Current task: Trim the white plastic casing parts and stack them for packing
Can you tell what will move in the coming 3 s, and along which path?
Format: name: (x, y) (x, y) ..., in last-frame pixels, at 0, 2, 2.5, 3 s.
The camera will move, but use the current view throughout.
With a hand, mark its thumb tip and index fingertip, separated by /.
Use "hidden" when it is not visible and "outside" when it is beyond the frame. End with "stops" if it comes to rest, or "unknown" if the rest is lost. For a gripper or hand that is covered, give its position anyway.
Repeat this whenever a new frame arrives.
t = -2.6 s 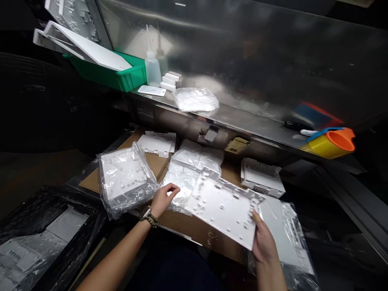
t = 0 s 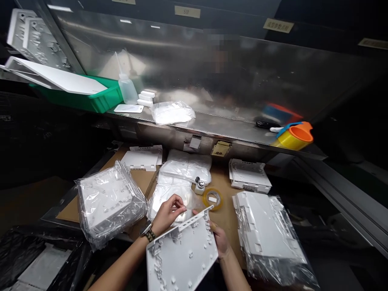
white plastic casing panel: (182, 255) (213, 223) (226, 231) (201, 220)
left hand: (186, 209)/(182, 206) (188, 197)/(194, 182) (200, 231)/(213, 203) (169, 221)/(177, 208)
right hand: (206, 222)/(196, 216) (232, 254)/(233, 234) (240, 237)/(241, 229) (209, 231)/(205, 219)

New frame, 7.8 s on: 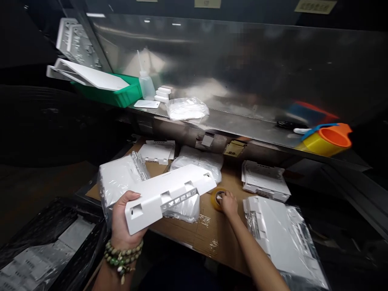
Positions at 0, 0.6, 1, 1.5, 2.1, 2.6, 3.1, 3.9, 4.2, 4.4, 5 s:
white plastic casing panel: (170, 195) (169, 188) (168, 191) (180, 188) (184, 197) (185, 198) (183, 202) (191, 205) (190, 206) (181, 197) (163, 191)
small white sponge piece: (219, 197) (181, 204) (179, 203) (253, 199) (241, 191) (239, 193) (242, 199) (248, 198) (246, 197) (250, 190) (210, 182)
left hand: (141, 196)/(146, 183) (149, 196)/(148, 183) (149, 201)/(149, 181) (132, 178)/(159, 174) (114, 191)/(158, 178) (126, 175)/(163, 166) (159, 189)/(161, 183) (171, 214)/(175, 213) (170, 214)/(174, 212) (169, 210)/(172, 203) (157, 206)/(154, 197)
right hand: (219, 189)/(221, 191) (184, 210)/(182, 205) (183, 211)/(180, 207) (253, 197)/(254, 194) (241, 192)/(237, 190) (239, 194)/(235, 189) (244, 201)/(242, 195) (250, 198)/(240, 201) (248, 197)/(239, 198) (248, 192)/(250, 186) (208, 177)/(210, 179)

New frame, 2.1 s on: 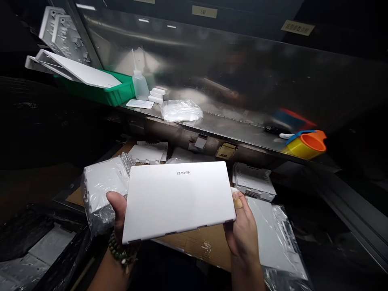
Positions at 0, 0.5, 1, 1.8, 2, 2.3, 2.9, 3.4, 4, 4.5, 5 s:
white plastic casing panel: (179, 200) (179, 201) (178, 204) (186, 207) (185, 208) (176, 200) (157, 194) (166, 189) (172, 194) (170, 196) (172, 198)
small white sponge piece: (234, 192) (232, 194) (234, 199) (240, 198) (239, 198) (242, 191) (203, 183) (170, 201) (196, 186) (208, 176) (242, 168)
left hand: (105, 194)/(152, 181) (118, 177)/(157, 168) (154, 192)/(154, 186) (166, 217)/(170, 215) (165, 217)/(169, 215) (163, 213)/(167, 206) (150, 209)/(148, 200) (159, 209)/(164, 200) (161, 215)/(169, 209) (159, 216)/(168, 209) (159, 209)/(160, 202)
right hand: (234, 193)/(230, 191) (232, 194)/(228, 190) (237, 202)/(235, 196) (243, 198)/(233, 201) (241, 198)/(232, 199) (240, 193)/(242, 186) (202, 179)/(203, 181) (180, 203)/(175, 198) (196, 194)/(190, 191) (208, 181)/(204, 181) (243, 169)/(241, 168)

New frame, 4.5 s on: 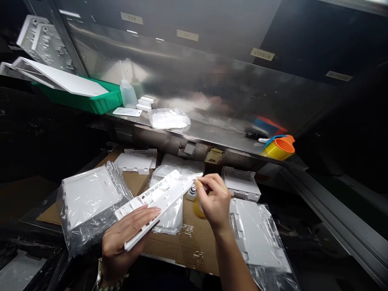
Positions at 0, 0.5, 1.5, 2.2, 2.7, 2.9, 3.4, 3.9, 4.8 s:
white plastic casing panel: (159, 202) (161, 204) (170, 197) (164, 199) (149, 199) (143, 199) (136, 205) (149, 227) (166, 233)
small white sponge piece: (195, 179) (226, 171) (220, 194) (141, 239) (139, 241) (199, 205) (191, 210) (206, 183) (181, 207)
left hand: (147, 224)/(157, 216) (148, 217)/(149, 209) (138, 187)/(159, 183) (141, 183)/(139, 173) unknown
right hand: (196, 185)/(191, 184) (227, 171)/(226, 171) (222, 192)/(219, 191) (147, 241)/(139, 235) (148, 240)/(141, 235) (200, 211)/(196, 205) (201, 212)/(196, 207) (209, 187)/(205, 183) (186, 208)/(182, 202)

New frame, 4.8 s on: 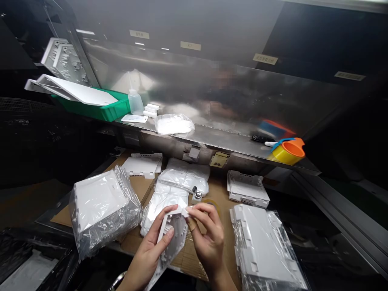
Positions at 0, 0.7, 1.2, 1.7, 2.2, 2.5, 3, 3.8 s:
white plastic casing panel: (170, 240) (172, 256) (201, 257) (229, 253) (231, 248) (190, 256) (176, 248) (195, 256)
small white sponge piece: (185, 213) (202, 211) (209, 210) stops
left hand: (172, 226)/(172, 207) (137, 229)/(140, 211) (162, 229)/(166, 229) (164, 221)/(164, 217) (164, 210)/(163, 209) (173, 209)/(173, 209) (169, 208)/(168, 212) (178, 220)/(194, 208)

